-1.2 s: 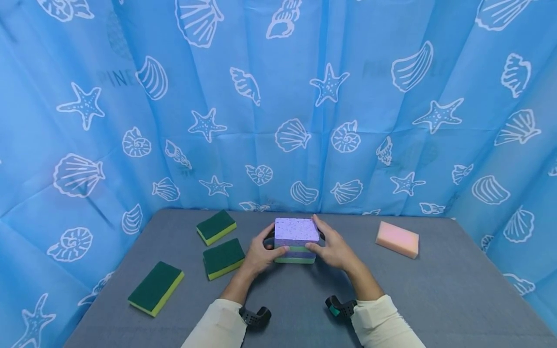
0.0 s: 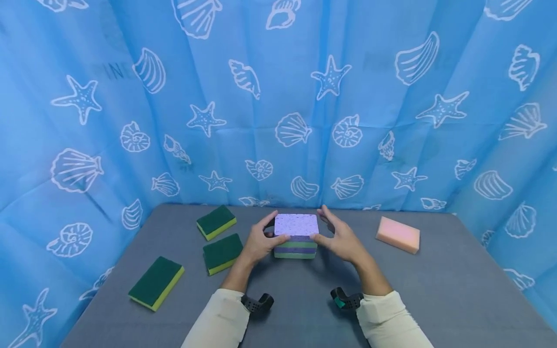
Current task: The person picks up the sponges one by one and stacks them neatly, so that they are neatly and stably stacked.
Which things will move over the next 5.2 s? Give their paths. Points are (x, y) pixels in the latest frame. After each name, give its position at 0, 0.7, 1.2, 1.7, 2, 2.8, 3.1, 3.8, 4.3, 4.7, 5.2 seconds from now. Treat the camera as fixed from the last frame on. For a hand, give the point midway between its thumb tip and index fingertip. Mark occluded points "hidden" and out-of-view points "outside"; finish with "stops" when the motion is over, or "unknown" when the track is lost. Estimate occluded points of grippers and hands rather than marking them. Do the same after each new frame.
pink sponge: (399, 234) (399, 234) (399, 234) (399, 234) (399, 234) (397, 234) (397, 233) (400, 227) (395, 222) (390, 215) (383, 210)
right hand: (323, 220) (380, 204) (419, 208) (425, 219) (424, 225) (416, 235) (415, 235) (419, 231) (414, 224) (410, 217) (402, 210)

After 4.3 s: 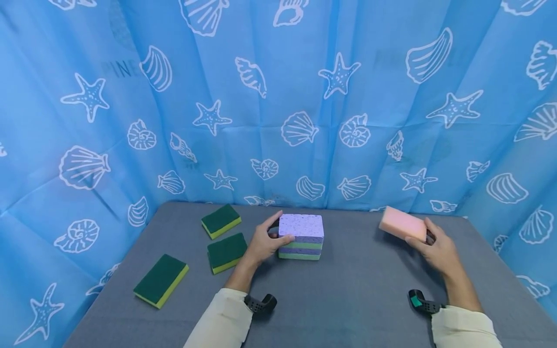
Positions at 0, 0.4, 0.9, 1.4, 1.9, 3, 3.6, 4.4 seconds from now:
pink sponge: (403, 224) (399, 218) (391, 212) (378, 209) (357, 209) (328, 209) (313, 211) (304, 219)
right hand: (423, 227) (419, 220) (411, 212) (397, 211) (375, 211) (346, 210) (331, 211) (320, 217)

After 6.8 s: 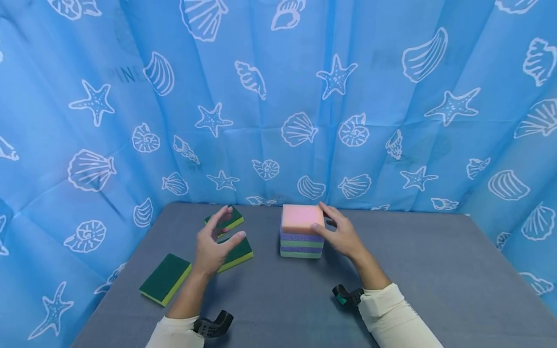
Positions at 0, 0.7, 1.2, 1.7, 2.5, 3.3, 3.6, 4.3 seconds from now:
green and yellow scouring sponge: (165, 279) (165, 279) (165, 279) (165, 279) (169, 278) (169, 274) (171, 267) (179, 258)
left hand: (241, 219) (194, 239) (170, 251) (157, 268) (158, 294) (157, 285) (156, 276) (166, 264)

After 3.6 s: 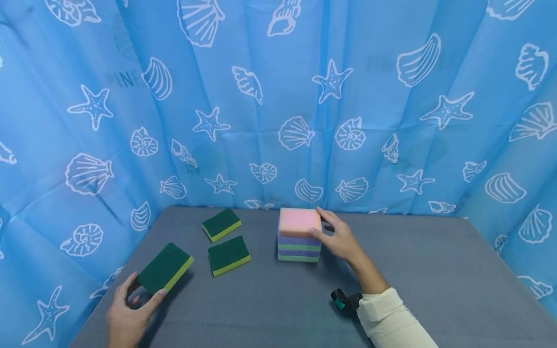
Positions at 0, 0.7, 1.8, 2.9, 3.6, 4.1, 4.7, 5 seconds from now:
green and yellow scouring sponge: (165, 269) (174, 260) (222, 227) (270, 209) (289, 208) (299, 210) stops
left hand: (152, 280) (162, 267) (209, 232) (259, 211) (277, 207) (287, 207) (290, 208) (290, 209)

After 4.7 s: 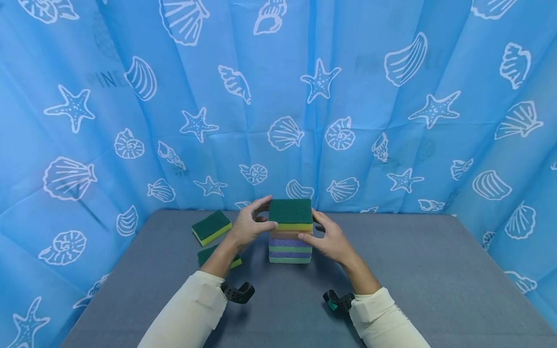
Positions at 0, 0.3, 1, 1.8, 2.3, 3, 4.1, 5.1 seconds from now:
left hand: (280, 210) (281, 211) (281, 211) (280, 210) (280, 209) (253, 201) (201, 225) (204, 248)
right hand: (307, 220) (307, 220) (309, 221) (312, 204) (311, 209) stops

